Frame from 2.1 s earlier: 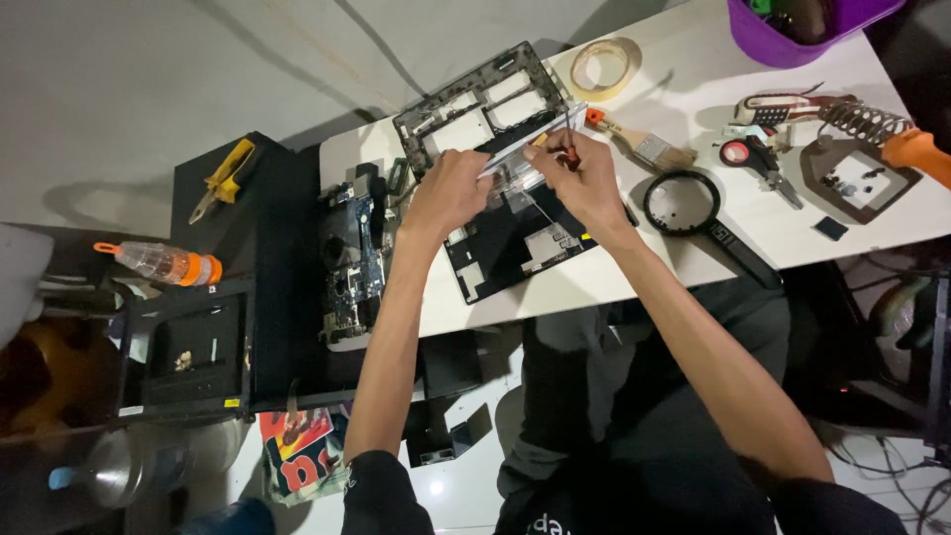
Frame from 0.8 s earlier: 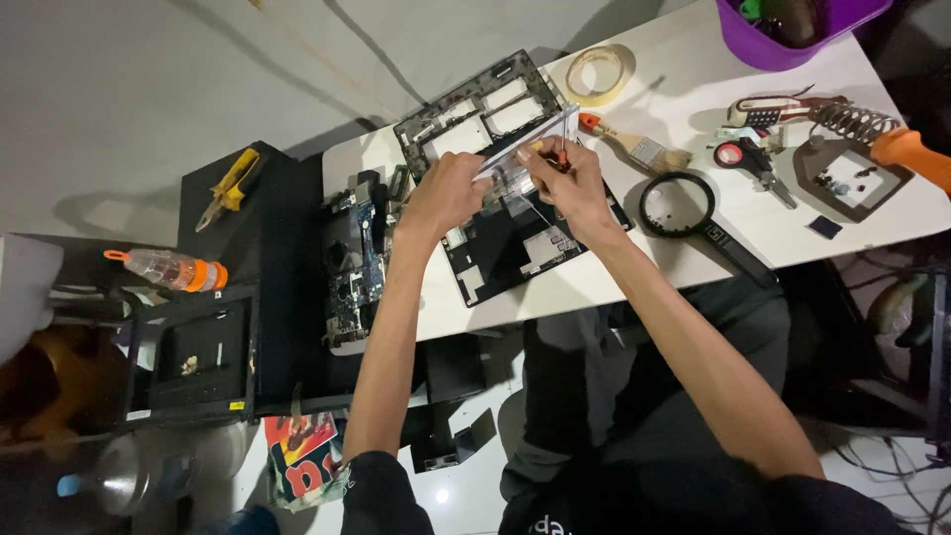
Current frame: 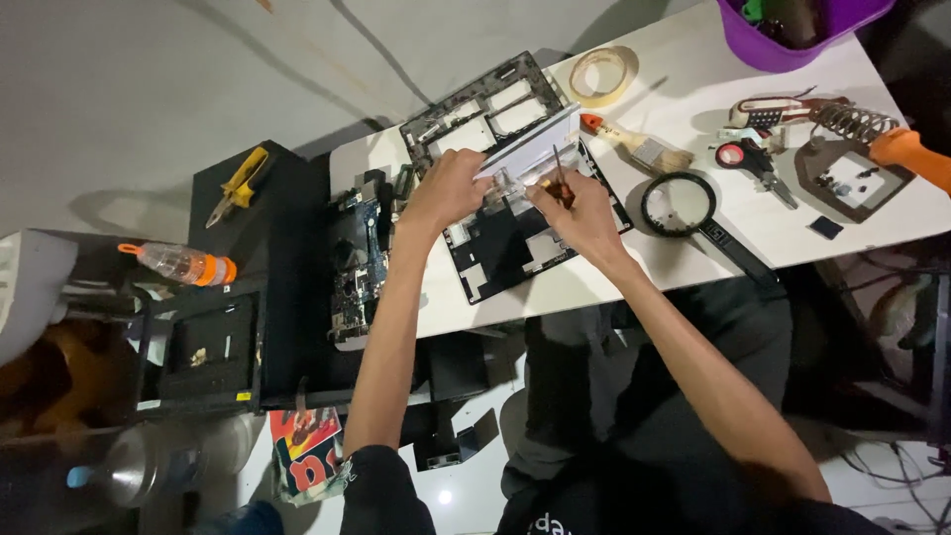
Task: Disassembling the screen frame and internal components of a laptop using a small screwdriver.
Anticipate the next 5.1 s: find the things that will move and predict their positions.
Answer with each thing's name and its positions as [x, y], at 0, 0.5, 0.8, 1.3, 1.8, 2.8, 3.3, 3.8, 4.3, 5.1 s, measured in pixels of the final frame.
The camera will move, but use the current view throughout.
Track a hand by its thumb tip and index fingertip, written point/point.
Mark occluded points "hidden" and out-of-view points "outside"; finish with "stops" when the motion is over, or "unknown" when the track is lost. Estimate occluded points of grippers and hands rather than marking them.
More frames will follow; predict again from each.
small red and black screwdriver: [563, 181] [546, 161] [549, 155] [547, 153] [546, 156] [544, 157] [562, 184] [562, 188] [532, 163] [545, 155]
right hand: [534, 187]/[543, 196] [527, 160]/[510, 166] [507, 164]/[514, 167] [507, 170]/[512, 168] [502, 164]/[507, 166] [508, 174]/[513, 175] [529, 204]/[539, 207] [521, 217]/[541, 159] [509, 176]/[529, 195] [516, 174]/[525, 177]

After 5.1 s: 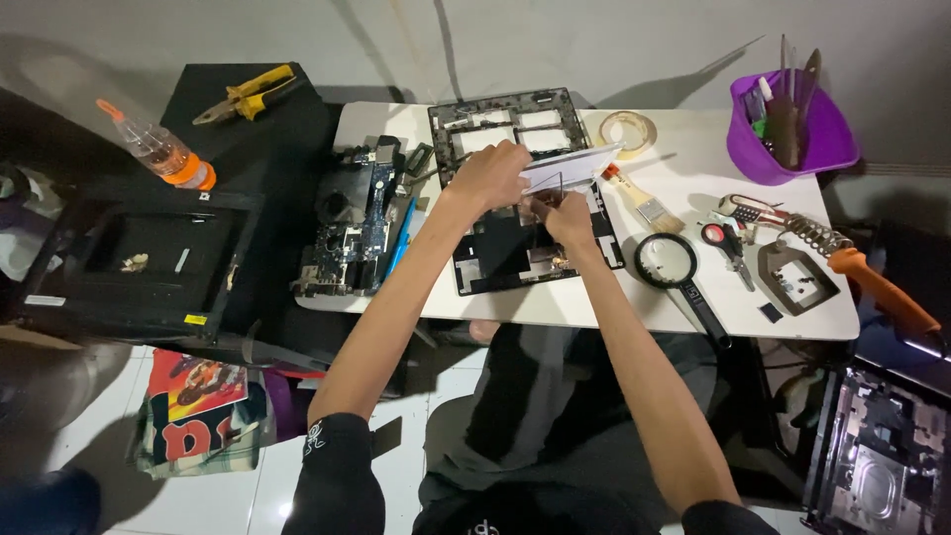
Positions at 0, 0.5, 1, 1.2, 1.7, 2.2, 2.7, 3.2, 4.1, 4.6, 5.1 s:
white-backed LCD panel: [550, 172] [550, 171] [550, 171] [548, 170] [550, 166] [535, 158] [531, 155] [528, 158] [522, 185] [501, 191] [518, 207]
small red and black screwdriver: [562, 195] [565, 195] [565, 201] [565, 201] [584, 214] [584, 226] [595, 227] [575, 224] [584, 226] [548, 269] [573, 242]
left hand: [526, 183]/[511, 180] [526, 180]/[508, 180] [528, 180]/[509, 183] [528, 178]/[510, 182] [530, 169]/[517, 156] [521, 155]/[516, 149] [510, 159]/[504, 165] [500, 159]/[500, 154] [499, 215]/[500, 204] [473, 197]/[469, 181] [521, 242]/[482, 212]
right hand: [532, 201]/[535, 207] [534, 196]/[545, 216] [532, 210]/[543, 223] [527, 214]/[541, 224] [549, 213]/[557, 215] [553, 233]/[555, 228] [566, 218]/[558, 223] [559, 234]/[565, 235] [575, 231]/[589, 223] [548, 281]/[550, 288] [575, 248]/[560, 249]

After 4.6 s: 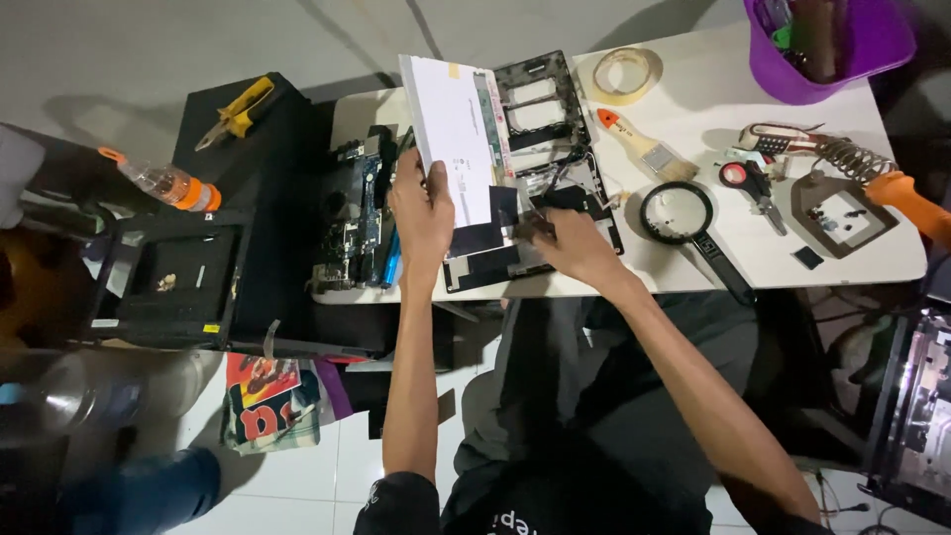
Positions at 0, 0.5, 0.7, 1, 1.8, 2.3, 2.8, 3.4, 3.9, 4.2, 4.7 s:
white-backed LCD panel: [462, 153] [477, 168] [486, 184] [512, 222] [515, 266] stops
small red and black screwdriver: [538, 221] [558, 190] [568, 178] [564, 173] [547, 202] [588, 240] [599, 248] [540, 219] stops
left hand: [432, 166]/[429, 150] [484, 204]/[445, 179] [507, 232]/[465, 199] [527, 268]/[498, 248] [512, 295]/[497, 286] [503, 297]/[496, 300] [517, 325]/[529, 319] [500, 259]/[505, 247] [513, 252]/[513, 235] [513, 251]/[511, 233] [512, 249]/[506, 232]
right hand: [538, 234]/[544, 240] [558, 196]/[548, 198] [559, 185]/[561, 190] [555, 173]/[557, 184] [541, 212]/[539, 210] [583, 250]/[595, 253] [588, 254]/[598, 253] [541, 233]/[543, 222] [538, 237]/[542, 223] [535, 235]/[540, 224] [535, 225]/[530, 215]

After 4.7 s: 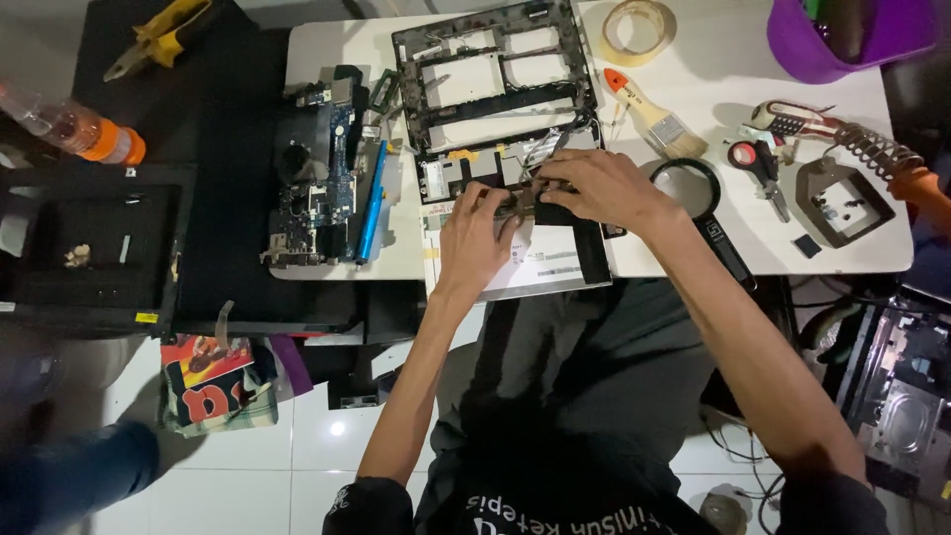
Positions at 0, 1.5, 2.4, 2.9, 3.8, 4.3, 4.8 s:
small red and black screwdriver: [547, 184] [617, 205] [615, 230] [607, 224] [666, 239] [672, 241] [646, 288]
left hand: [514, 219]/[507, 199] [533, 222]/[534, 207] [551, 231]/[568, 203] [560, 226]/[568, 199] [524, 227]/[529, 215] [548, 220]/[550, 224] [554, 223]/[548, 228]
right hand: [545, 195]/[537, 181] [635, 219]/[620, 198] [626, 236]/[616, 230] [620, 232]/[610, 224] [662, 240]/[652, 230] [665, 239]/[658, 237] [615, 284]/[627, 283]

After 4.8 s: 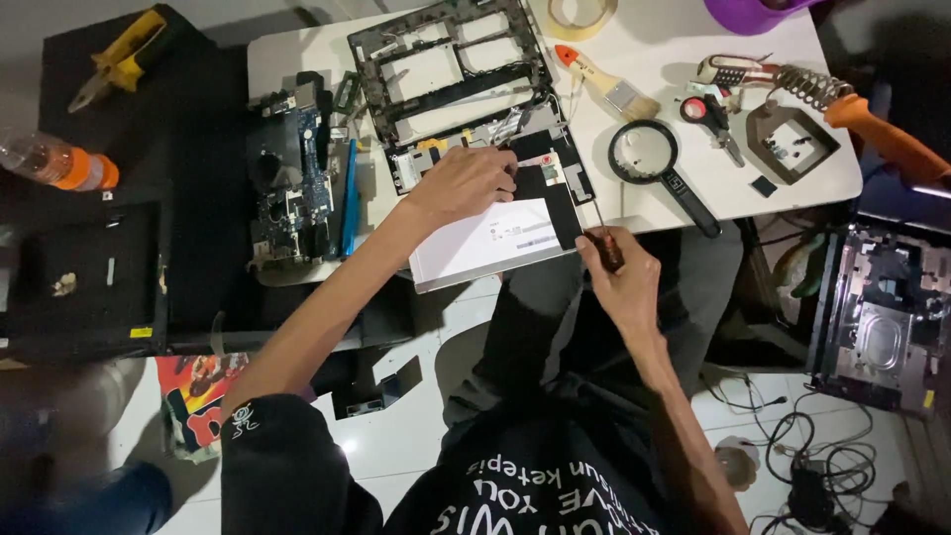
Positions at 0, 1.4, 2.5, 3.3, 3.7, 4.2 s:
small red and black screwdriver: [608, 241] [617, 243] [630, 243] stops
left hand: [514, 192]/[510, 199] [518, 197]/[519, 194] [533, 200]/[533, 199] [526, 195]/[531, 189] [523, 187]/[525, 186] [530, 194]/[529, 191]
right hand: [579, 241]/[591, 240] [589, 240]/[595, 233] [595, 236]/[601, 242] [598, 239]/[596, 231] [594, 238]/[595, 230] [591, 235]/[595, 237]

